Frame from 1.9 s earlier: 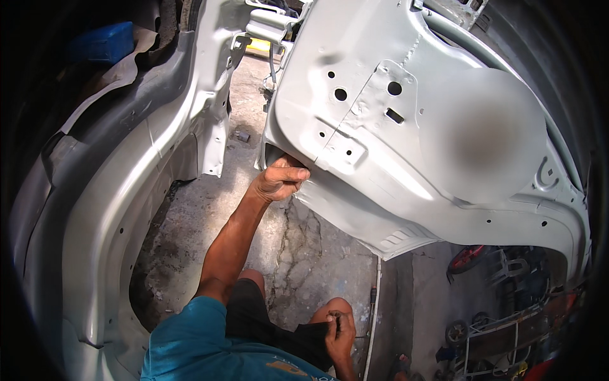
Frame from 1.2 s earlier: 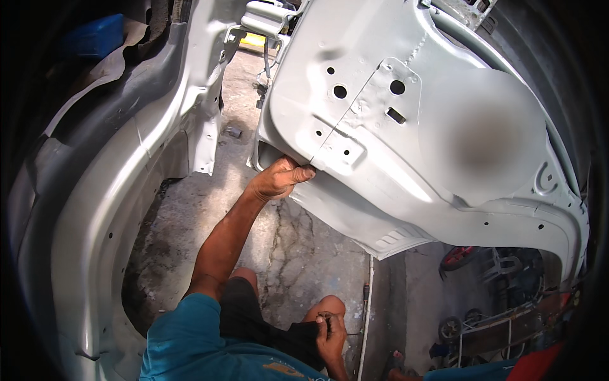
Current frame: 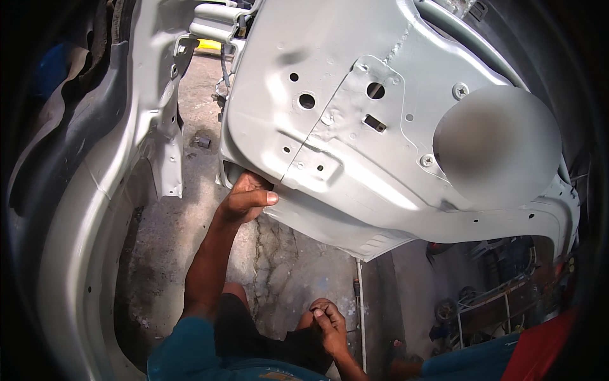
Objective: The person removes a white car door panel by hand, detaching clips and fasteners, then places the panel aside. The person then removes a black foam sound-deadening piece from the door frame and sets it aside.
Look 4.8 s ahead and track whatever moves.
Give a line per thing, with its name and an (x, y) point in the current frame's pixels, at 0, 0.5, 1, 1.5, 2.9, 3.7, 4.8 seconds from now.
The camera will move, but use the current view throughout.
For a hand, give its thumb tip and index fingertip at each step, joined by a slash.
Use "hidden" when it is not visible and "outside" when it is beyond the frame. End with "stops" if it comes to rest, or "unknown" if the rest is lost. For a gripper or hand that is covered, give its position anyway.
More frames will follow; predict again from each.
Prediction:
left hand: (269, 197)/(289, 163) (260, 189)/(280, 157) (254, 184)/(274, 157) (254, 175)/(271, 160) (273, 154)/(281, 141) (278, 159)/(282, 141) (279, 163)/(284, 147)
right hand: (318, 312)/(314, 311) (446, 226)/(423, 241) (422, 114)/(423, 111) (385, 94)/(386, 103) (394, 90)/(397, 91) (400, 89)/(399, 89) (304, 327)/(301, 328)

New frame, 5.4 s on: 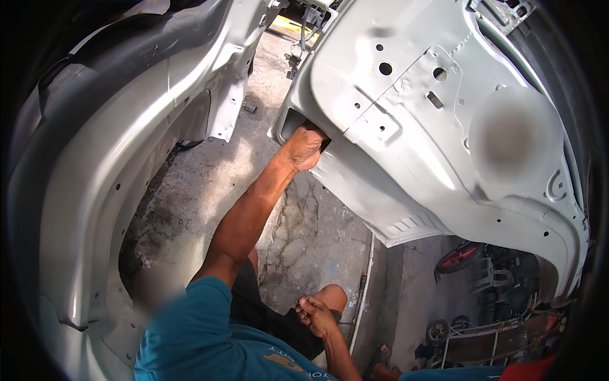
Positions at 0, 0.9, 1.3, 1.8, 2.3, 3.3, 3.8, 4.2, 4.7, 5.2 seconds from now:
small dark metal bolt: hidden (309, 281) (342, 247) (380, 203) (389, 158) (385, 132) stops
right hand: (301, 300)/(297, 302) (313, 285)/(309, 281) (346, 250)/(343, 247) (377, 211)/(387, 202) (392, 172)/(399, 155) (386, 146)/(390, 136) (390, 147)/(391, 132) (386, 145)/(390, 134) (381, 140)/(392, 144) (385, 144)/(387, 137)

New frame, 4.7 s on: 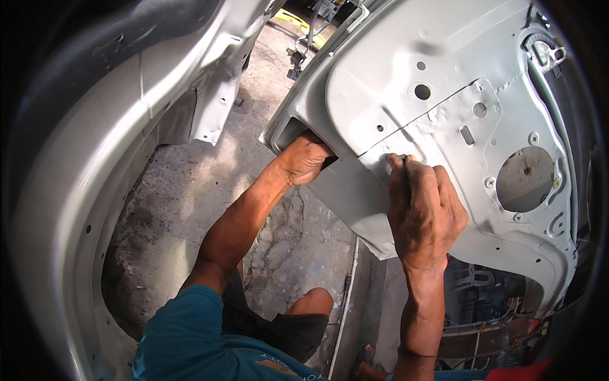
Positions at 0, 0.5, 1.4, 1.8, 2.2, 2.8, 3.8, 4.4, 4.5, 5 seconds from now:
small dark metal bolt: (403, 158) (404, 158) (404, 157) hidden hidden hidden (404, 158) (385, 132) stops
right hand: (395, 164)/(408, 171) (399, 169)/(404, 164) (395, 170)/(409, 174) (402, 168)/(411, 168) (398, 166)/(411, 162) (405, 173)/(412, 160) (408, 169)/(418, 166) (391, 150)/(398, 140) stops

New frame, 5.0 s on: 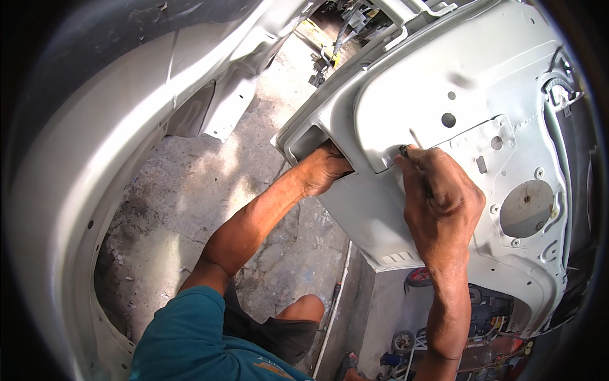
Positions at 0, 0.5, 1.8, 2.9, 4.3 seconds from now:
right hand: (407, 167)/(415, 165) (402, 171)/(410, 161) (400, 174)/(404, 152) (400, 174)/(399, 151) (395, 159)/(406, 155)

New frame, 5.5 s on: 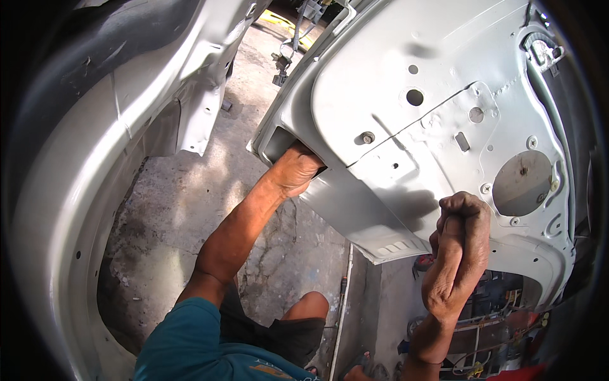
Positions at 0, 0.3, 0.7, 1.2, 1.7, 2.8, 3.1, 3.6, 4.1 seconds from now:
left hand: (336, 154)/(343, 139) (332, 148)/(339, 134) (329, 147)/(336, 131) (320, 153)/(331, 137) (310, 154)/(324, 148) (321, 155)/(335, 132) (331, 164)/(341, 143) (320, 168)/(334, 134) (287, 139)/(296, 130)
right hand: (449, 218)/(446, 201) (400, 218)/(410, 210) (399, 221)/(405, 210) (392, 241)/(398, 224) (395, 247)/(400, 237) (417, 224)/(432, 216) (420, 220)/(435, 214) (423, 230)/(433, 212) (461, 249)/(472, 242)

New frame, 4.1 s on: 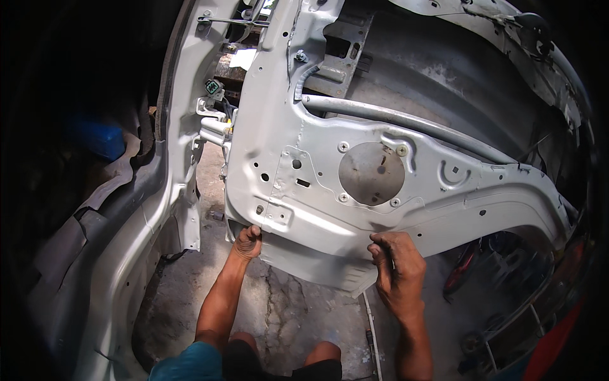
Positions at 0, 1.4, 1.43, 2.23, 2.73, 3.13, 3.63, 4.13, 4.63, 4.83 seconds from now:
left hand: (253, 227)/(258, 218) (230, 250)/(241, 261) (238, 248)/(248, 260) (360, 140)/(356, 156) (388, 15)/(388, 49) (386, 12)/(383, 33) (388, 16)/(391, 33) (391, 26)/(395, 36) (396, 15)/(400, 34) (396, 15)/(401, 34)
right hand: (372, 247)/(374, 236) (416, 61)/(407, 69) (413, 61)/(407, 68) (398, 74)/(396, 78) (401, 64)/(399, 66) (408, 59)/(408, 60) (432, 70)/(425, 75) (459, 49)/(448, 49) (430, 25)/(432, 21) (425, 21)/(428, 15)

